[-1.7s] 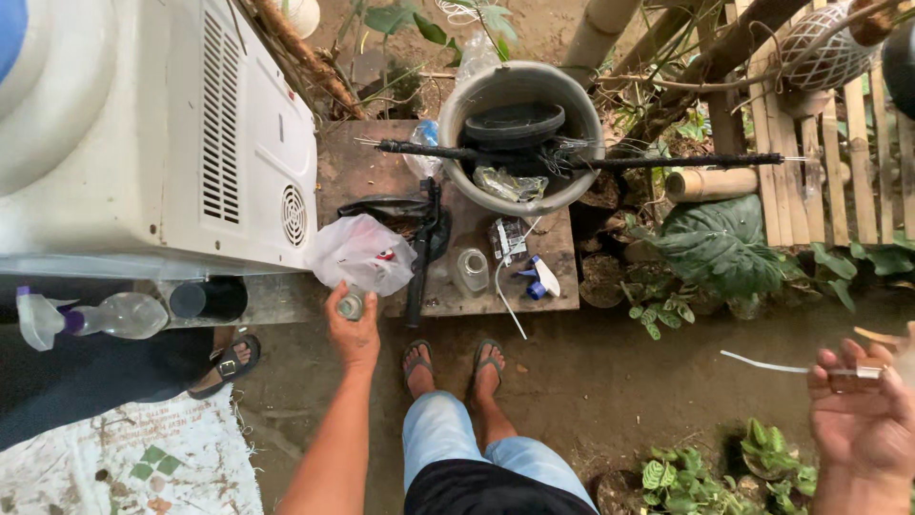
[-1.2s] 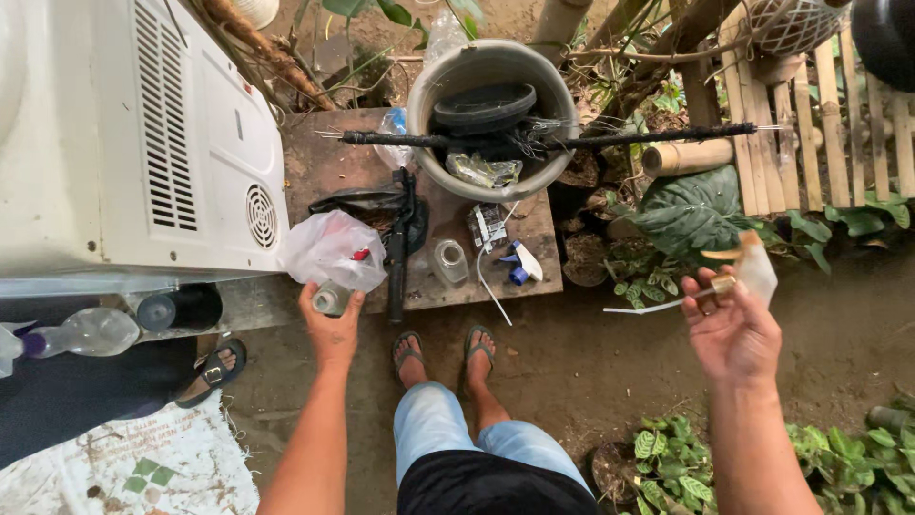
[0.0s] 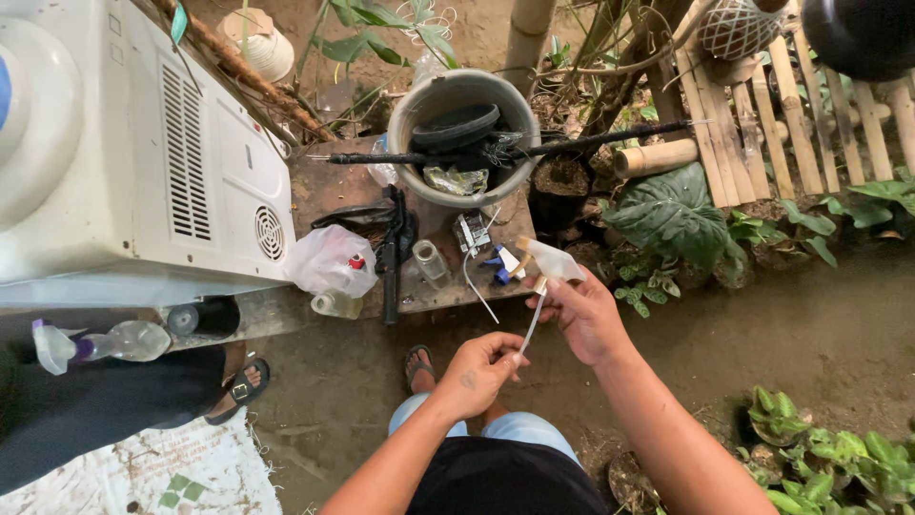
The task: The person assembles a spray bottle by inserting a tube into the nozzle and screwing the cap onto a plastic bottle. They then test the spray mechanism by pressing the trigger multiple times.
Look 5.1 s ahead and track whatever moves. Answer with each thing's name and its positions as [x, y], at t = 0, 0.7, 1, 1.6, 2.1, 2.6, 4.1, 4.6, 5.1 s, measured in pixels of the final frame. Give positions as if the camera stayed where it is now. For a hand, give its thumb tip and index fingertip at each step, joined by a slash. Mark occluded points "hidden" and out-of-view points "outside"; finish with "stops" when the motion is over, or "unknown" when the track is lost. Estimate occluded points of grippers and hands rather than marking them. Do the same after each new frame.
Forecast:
white and gold trigger spray head: [549, 265] [546, 276] [503, 318] [452, 348] [458, 332] [454, 342] [406, 339] [414, 349] [389, 354]
left hand: [516, 357]/[524, 346] [503, 357]/[513, 347] [503, 353]/[504, 338] [450, 387]/[454, 365] [453, 381]/[459, 372] [458, 370]/[453, 357] [395, 361]/[418, 345] [411, 375]/[423, 366] [392, 378]/[390, 359]
right hand: [555, 281]/[544, 264] [545, 295]/[541, 273] [506, 343]/[509, 328] [458, 368]/[457, 353] [473, 342]/[463, 341] [467, 353]/[460, 353] [499, 267]/[498, 269] [516, 272]/[517, 275] [480, 245]/[484, 266]

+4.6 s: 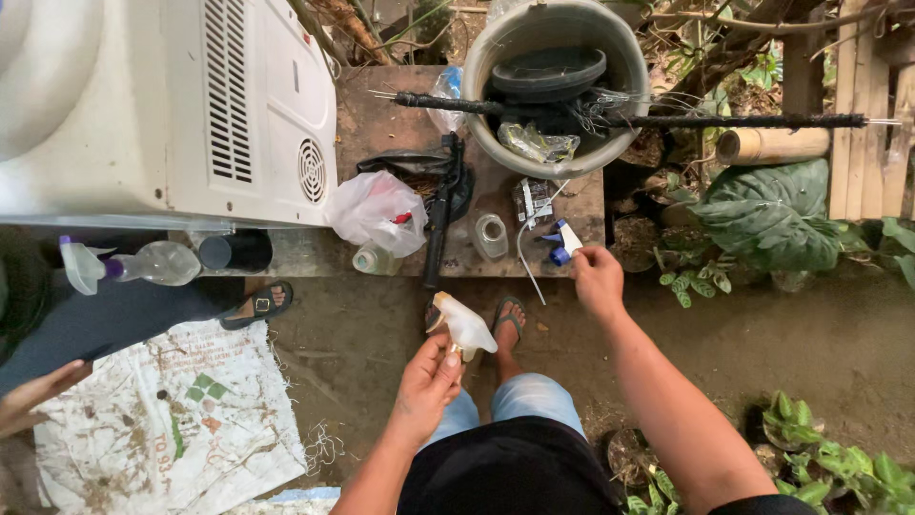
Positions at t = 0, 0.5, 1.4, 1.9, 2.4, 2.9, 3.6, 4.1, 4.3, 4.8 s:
white and gold trigger spray head: [462, 325] [432, 325] [445, 313] [388, 318] [380, 318] [382, 309] [370, 295] [369, 300] [286, 297] [312, 299]
left hand: [456, 354]/[467, 344] [435, 353]/[432, 329] [456, 357]/[444, 321] [418, 353]/[400, 326] [419, 348]/[430, 335] [416, 331]/[428, 321] [394, 313]/[406, 310] [395, 312]/[405, 311] [316, 296]/[326, 294] [341, 321]/[352, 314]
right hand: [576, 249]/[575, 252] [539, 211]/[538, 235] [513, 349]/[497, 343] [466, 409]/[461, 417] [467, 387]/[466, 398] [478, 373]/[473, 383] [450, 365]/[449, 373] [445, 362]/[447, 369] [468, 380]/[469, 384] [580, 241]/[582, 244]

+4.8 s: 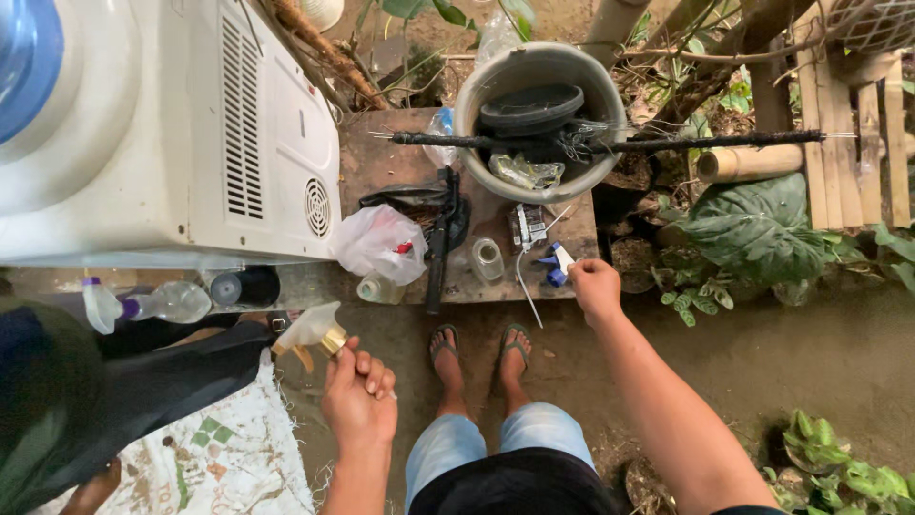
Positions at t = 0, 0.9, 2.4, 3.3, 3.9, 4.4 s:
white and gold trigger spray head: [313, 330] [343, 318] [349, 315] [359, 309] [351, 322] [356, 319]
left hand: [341, 351]/[352, 344] [365, 341]/[378, 330] [371, 339]/[384, 329] [386, 337]/[395, 325] [378, 348]/[388, 335] [383, 347]/[395, 335]
right hand: [569, 266]/[571, 268] [572, 227]/[573, 230] [541, 265]/[563, 249] [580, 241]/[584, 239] [529, 241]/[548, 249] [544, 253]/[546, 258]

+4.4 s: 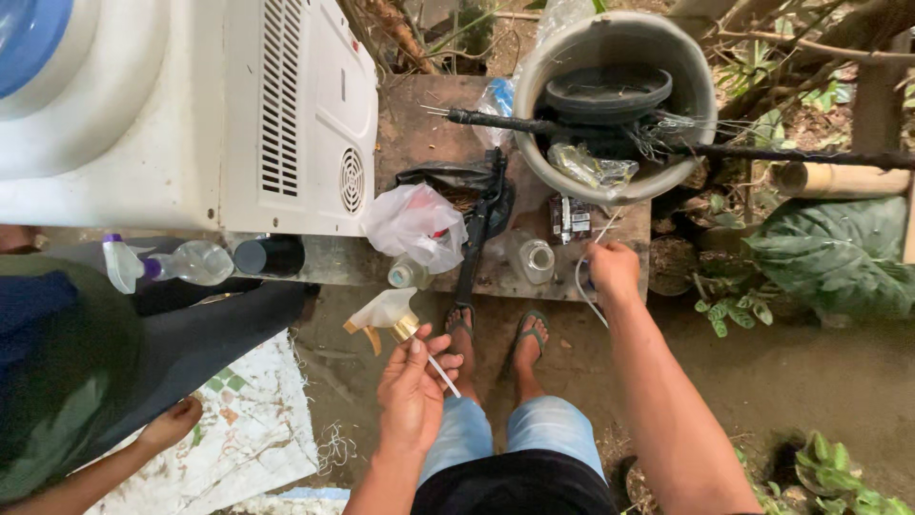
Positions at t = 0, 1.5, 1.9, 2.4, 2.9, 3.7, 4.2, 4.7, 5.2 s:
white and gold trigger spray head: [386, 312] [383, 327] [382, 313] [439, 291] [441, 306] [457, 325] [449, 328] [432, 351] [446, 359]
long curved white tube: [579, 267] [580, 469] [587, 465] [703, 502] outside outside outside outside outside
left hand: [414, 345]/[426, 330] [443, 335]/[448, 316] [483, 356]/[475, 322] [504, 350]/[518, 336] [482, 356]/[509, 354] [461, 334]/[482, 339] [463, 348]/[486, 358] [475, 377]/[502, 381] [494, 397]/[521, 415]
right hand: [587, 246]/[588, 251] [584, 451]/[570, 415] [585, 454]/[570, 418] [560, 416]/[542, 414] [571, 448]/[544, 449] [571, 478]/[559, 449] [572, 484]/[563, 455] [567, 473]/[578, 465] [555, 449]/[546, 442]

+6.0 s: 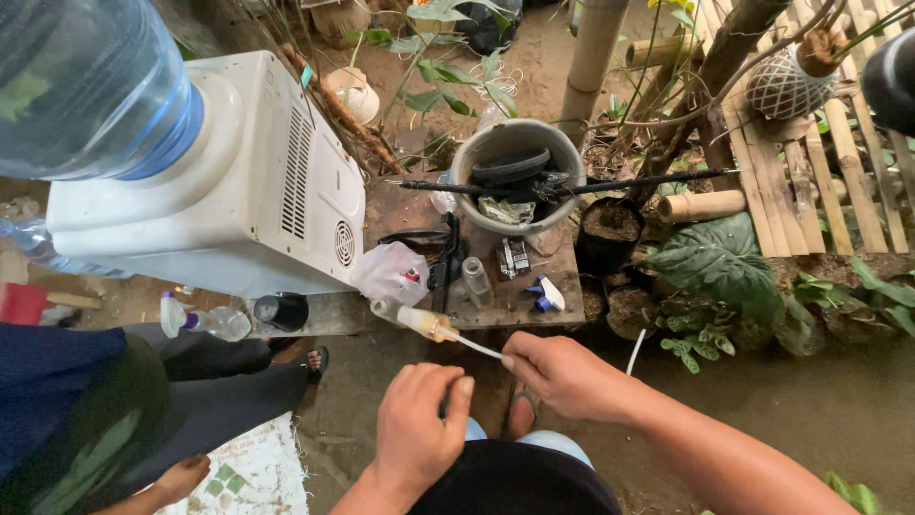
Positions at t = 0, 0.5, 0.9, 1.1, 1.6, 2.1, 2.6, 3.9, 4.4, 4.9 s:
white and gold trigger spray head: [425, 323] [405, 430] outside [415, 514] [396, 449] [392, 446] [388, 484] [381, 502] [368, 486] [430, 416]
long curved white tube: [633, 356] [629, 382] [658, 422] [651, 429] [633, 431] [623, 429] [607, 427] [590, 412] [619, 427] [583, 294]
left hand: [468, 377]/[461, 368] [504, 432]/[509, 419] [508, 458]/[502, 472] [511, 459]/[504, 469] [509, 468]/[497, 470] [501, 468]/[488, 469] outside outside/[493, 513] outside [418, 397]/[428, 391]
right hand: [507, 362]/[513, 364] [544, 430]/[547, 420] [567, 478]/[549, 447] [558, 471]/[550, 452] [552, 477]/[542, 461] [530, 469]/[527, 455] outside/[544, 506] [559, 511]/[558, 497] [592, 475]/[594, 477] [621, 296]/[627, 292]

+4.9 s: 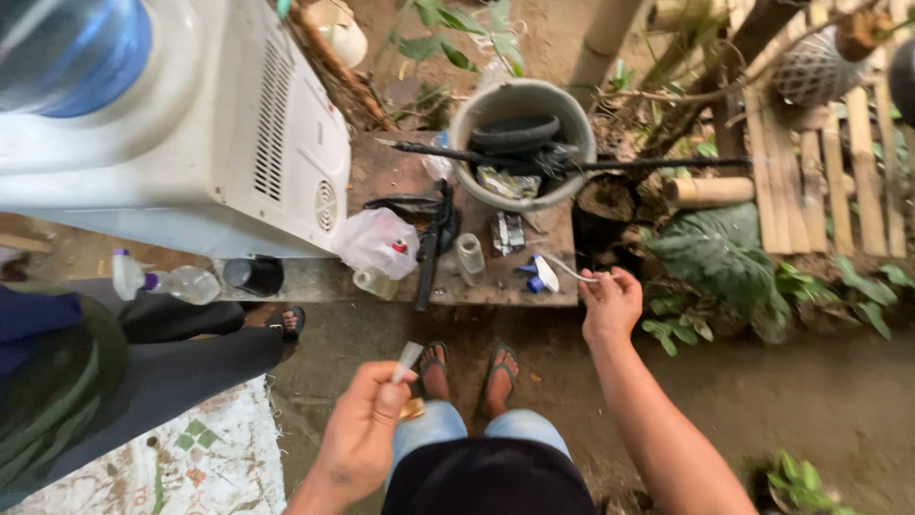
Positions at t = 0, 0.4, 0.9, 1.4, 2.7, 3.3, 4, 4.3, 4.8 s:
clear plastic bottle: [375, 283] [375, 283] [375, 283] [375, 283] [423, 305] [478, 382] [560, 440] [581, 448] [584, 451]
white and gold trigger spray head: [409, 406] [412, 387] [428, 353] [474, 336] [561, 303] [600, 360] [664, 229] [680, 242] [665, 276]
long curved white tube: [569, 270] [527, 244] [523, 261] stops
left hand: [397, 387]/[407, 378] [309, 330]/[325, 325] [266, 344]/[318, 333] [436, 378]/[442, 366] [450, 322]/[432, 279] [491, 404]/[505, 344] [560, 415]/[590, 383] [575, 422]/[604, 385] [586, 425]/[616, 385]
right hand: [608, 275]/[615, 271] [543, 278]/[546, 270] [523, 295]/[544, 281] [501, 339]/[455, 333] [535, 340]/[552, 285] [564, 391]/[591, 339] [646, 280]/[646, 245] [662, 302]/[655, 253] [652, 335]/[654, 274]

